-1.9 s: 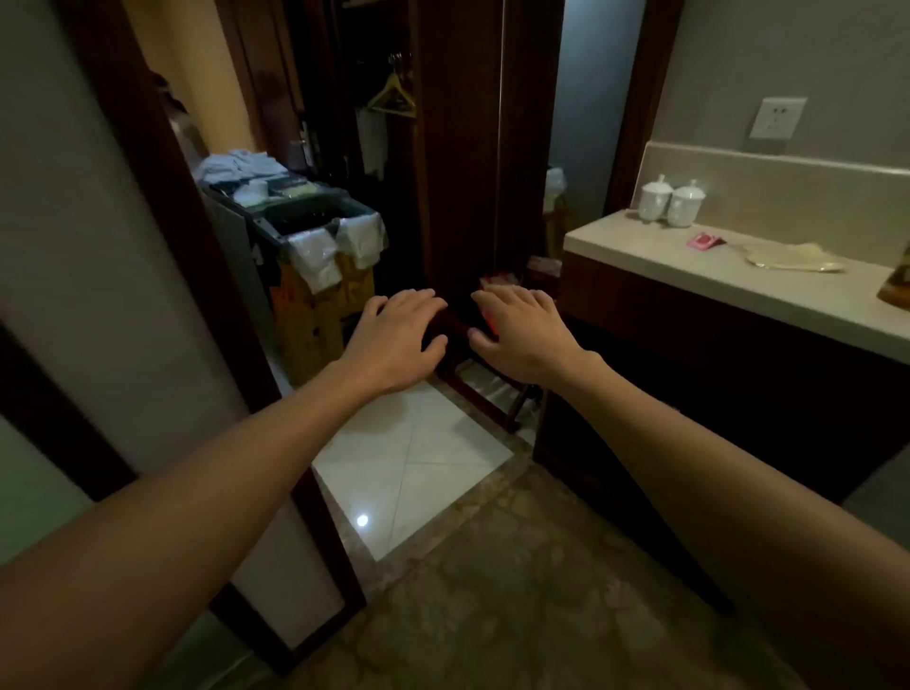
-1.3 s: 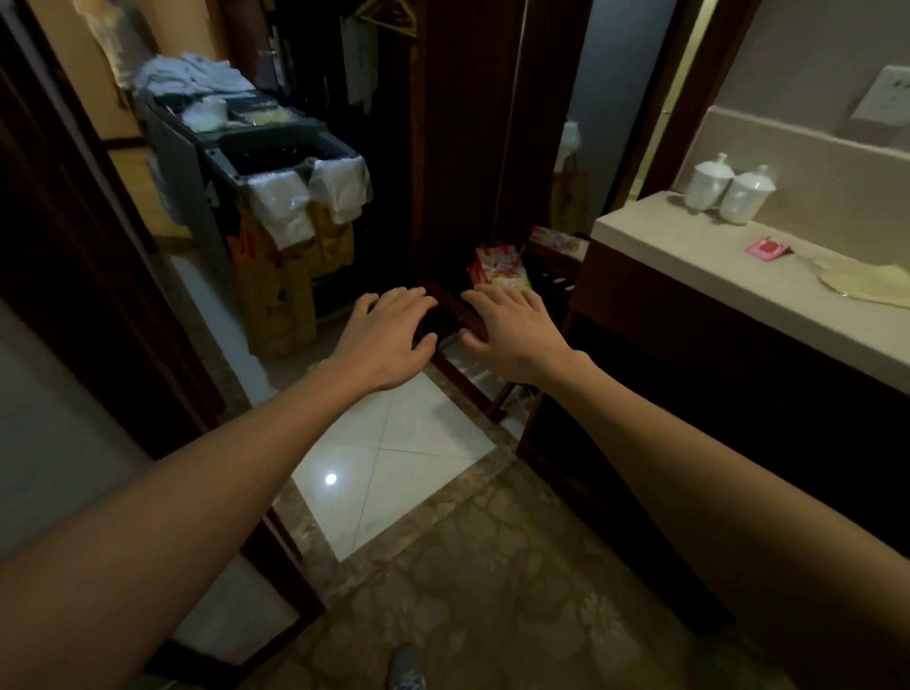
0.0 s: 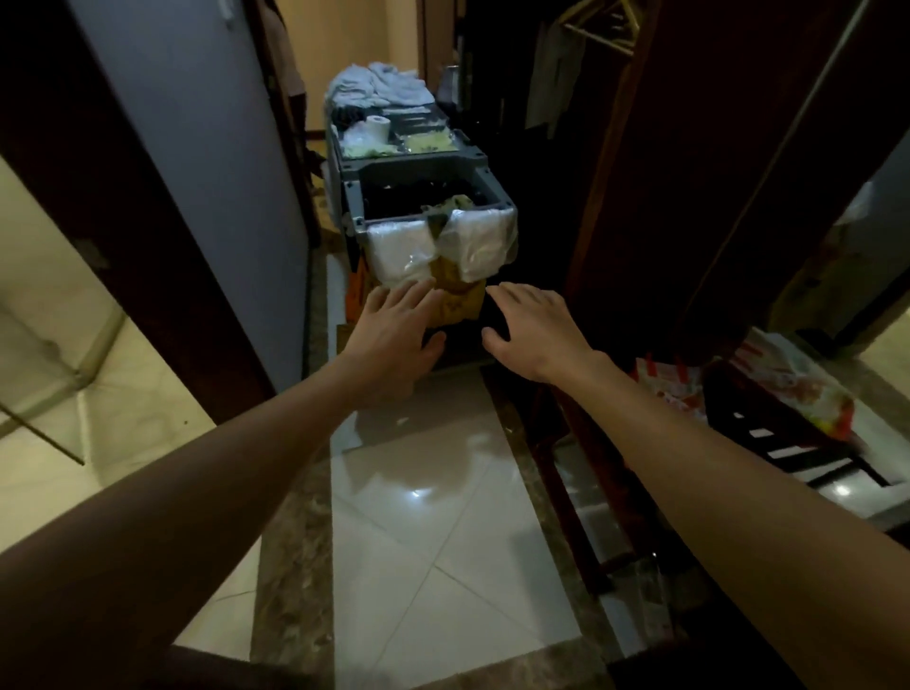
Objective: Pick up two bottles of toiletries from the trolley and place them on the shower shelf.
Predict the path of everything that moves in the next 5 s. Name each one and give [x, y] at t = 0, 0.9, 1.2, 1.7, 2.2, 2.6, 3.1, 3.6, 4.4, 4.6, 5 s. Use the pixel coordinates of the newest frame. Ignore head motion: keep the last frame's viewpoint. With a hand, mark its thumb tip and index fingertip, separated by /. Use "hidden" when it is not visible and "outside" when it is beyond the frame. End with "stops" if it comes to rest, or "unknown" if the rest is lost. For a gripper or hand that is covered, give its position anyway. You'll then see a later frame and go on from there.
left hand: [441, 332]/[442, 284] [304, 181]/[302, 159] [288, 152]/[286, 131] [311, 141]/[314, 122] [323, 116]/[326, 103] [329, 103]/[335, 94] [341, 111]/[347, 109] [347, 116]/[354, 115] [348, 111]/[356, 106] [351, 107]/[356, 104] [352, 102]/[356, 102]
right hand: [480, 323]/[488, 277] [321, 173]/[325, 151] [309, 144]/[311, 122] [323, 125]/[326, 108] [339, 112]/[344, 98] [345, 100]/[350, 91] [353, 111]/[358, 107] [357, 117]/[360, 119] [357, 109]/[360, 107] [357, 99]/[363, 88] [358, 94]/[365, 87]

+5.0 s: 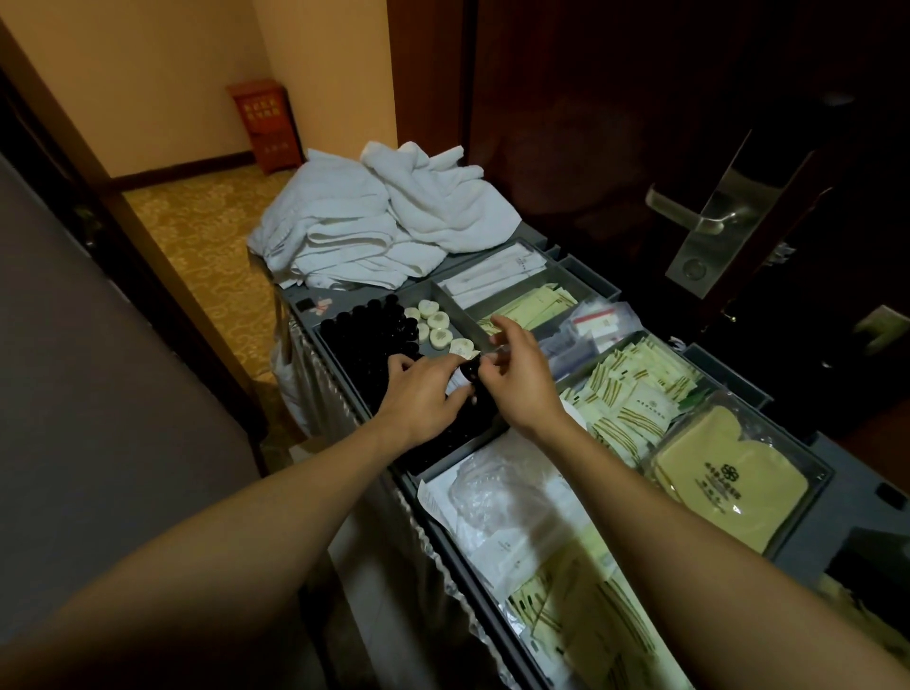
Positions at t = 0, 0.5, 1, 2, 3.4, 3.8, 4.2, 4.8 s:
small dark toiletry bottle with white label: [458, 378] [393, 358] [385, 352] [531, 324] outside outside outside outside
small dark toiletry bottle with beige label: [495, 357] [448, 355] [425, 353] [560, 354] outside outside outside outside
left hand: [467, 380]/[468, 364] [404, 354]/[392, 340] [398, 348]/[384, 344] [545, 326]/[540, 318] outside outside outside outside
right hand: [486, 356]/[491, 318] [435, 362]/[437, 338] [415, 362]/[412, 346] [591, 320]/[571, 320] outside outside outside outside

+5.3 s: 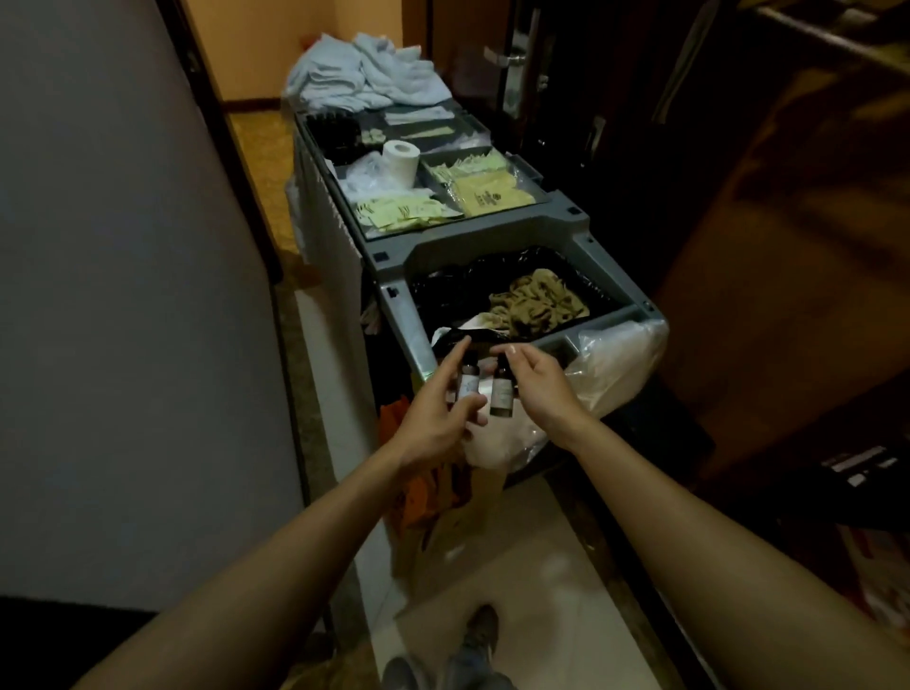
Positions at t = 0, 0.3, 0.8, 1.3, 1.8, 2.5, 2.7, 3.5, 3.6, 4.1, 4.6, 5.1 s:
small dark toiletry bottle with white label: [468, 383] [456, 426] [446, 594] outside outside hidden hidden hidden hidden hidden hidden outside
small dark toiletry bottle with beige label: [502, 388] [491, 430] [480, 558] outside outside outside hidden hidden hidden hidden outside outside
left hand: [480, 397]/[469, 336] [473, 450]/[459, 378] [480, 616]/[439, 539] outside outside unknown
right hand: [511, 345]/[489, 351] [496, 386]/[473, 391] [477, 513]/[453, 519] outside outside outside unknown

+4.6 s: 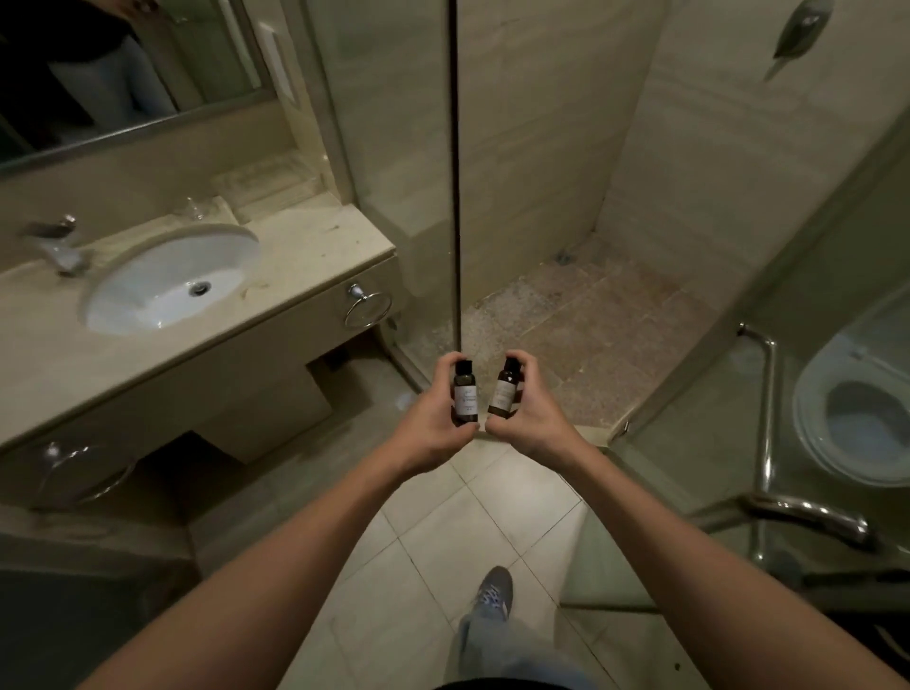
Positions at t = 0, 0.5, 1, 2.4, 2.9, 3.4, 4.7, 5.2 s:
small dark toiletry bottle with white label: [465, 393] [501, 292] [538, 192] [680, 64] outside outside outside outside
small dark toiletry bottle with beige label: [505, 388] [535, 301] [565, 193] [702, 58] outside outside outside outside
left hand: [481, 428]/[473, 361] [507, 317]/[509, 260] [538, 217]/[552, 169] [679, 84]/[689, 44] [675, 15]/outside outside outside outside
right hand: [481, 424]/[503, 359] [521, 325]/[535, 274] [548, 216]/[571, 171] [681, 73]/[705, 44] [683, 13]/outside outside outside outside

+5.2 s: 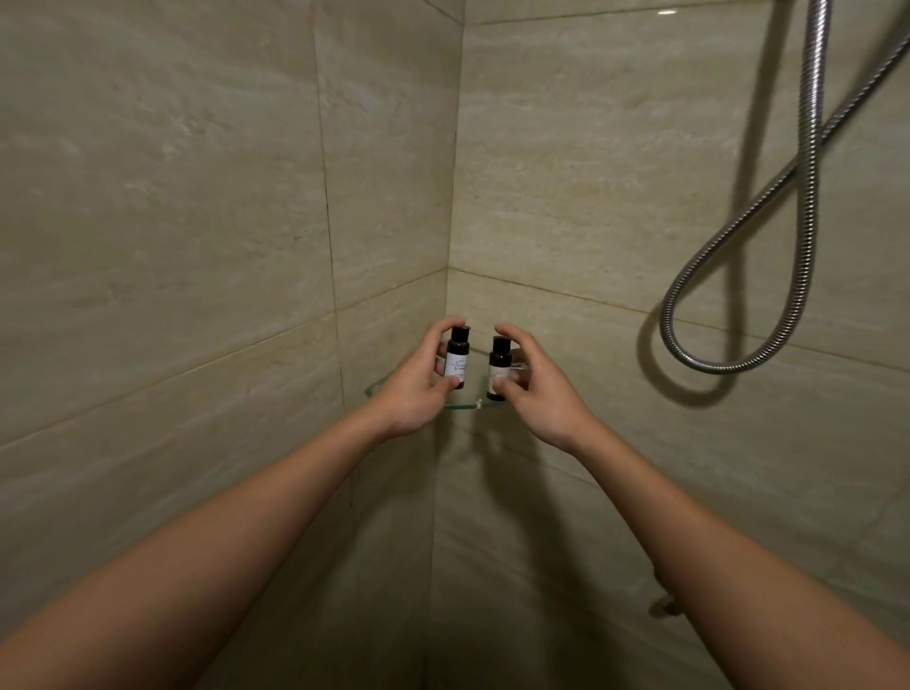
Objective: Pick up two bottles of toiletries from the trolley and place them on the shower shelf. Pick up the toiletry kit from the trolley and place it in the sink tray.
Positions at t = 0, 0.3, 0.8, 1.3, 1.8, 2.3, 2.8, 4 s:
small dark toiletry bottle with beige label: [499, 370] [490, 361] [485, 353] [484, 355] [484, 356] [487, 354] [487, 354] hidden
left hand: [455, 381]/[464, 324] [448, 376]/[461, 325] [454, 374]/[458, 314] [458, 375]/[456, 324] [457, 376]/[454, 342] [458, 382]/[439, 332] [424, 464]/[401, 403] unknown
right hand: [501, 381]/[495, 330] [493, 373]/[494, 323] [486, 372]/[489, 331] [481, 376]/[489, 337] [481, 378]/[488, 344] [480, 384]/[509, 336] [464, 455]/[472, 396] unknown

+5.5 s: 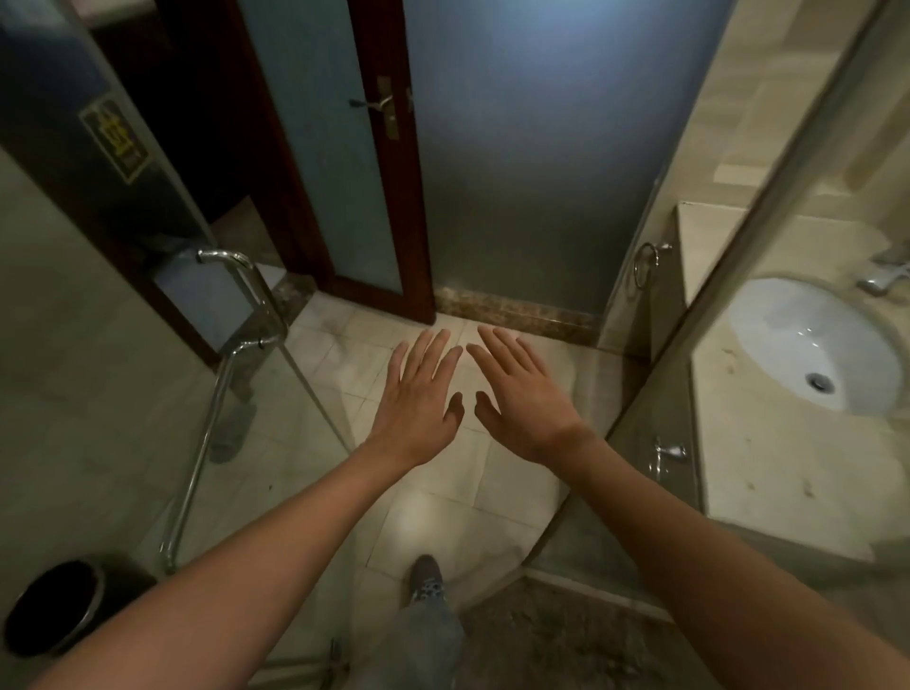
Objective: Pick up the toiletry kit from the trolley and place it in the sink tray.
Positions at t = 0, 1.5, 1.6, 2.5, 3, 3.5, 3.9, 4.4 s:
left hand: [456, 388]/[451, 339] [371, 166]/[364, 154] [364, 160]/[356, 148] [238, 110]/[226, 109] [177, 114]/[162, 116] [119, 95]/[102, 98] [53, 105]/[28, 100] outside
right hand: [473, 381]/[472, 331] [382, 154]/[383, 141] [376, 149]/[375, 139] [238, 101]/[240, 103] [178, 103]/[175, 105] [130, 95]/[118, 90] [73, 102]/[57, 97] outside

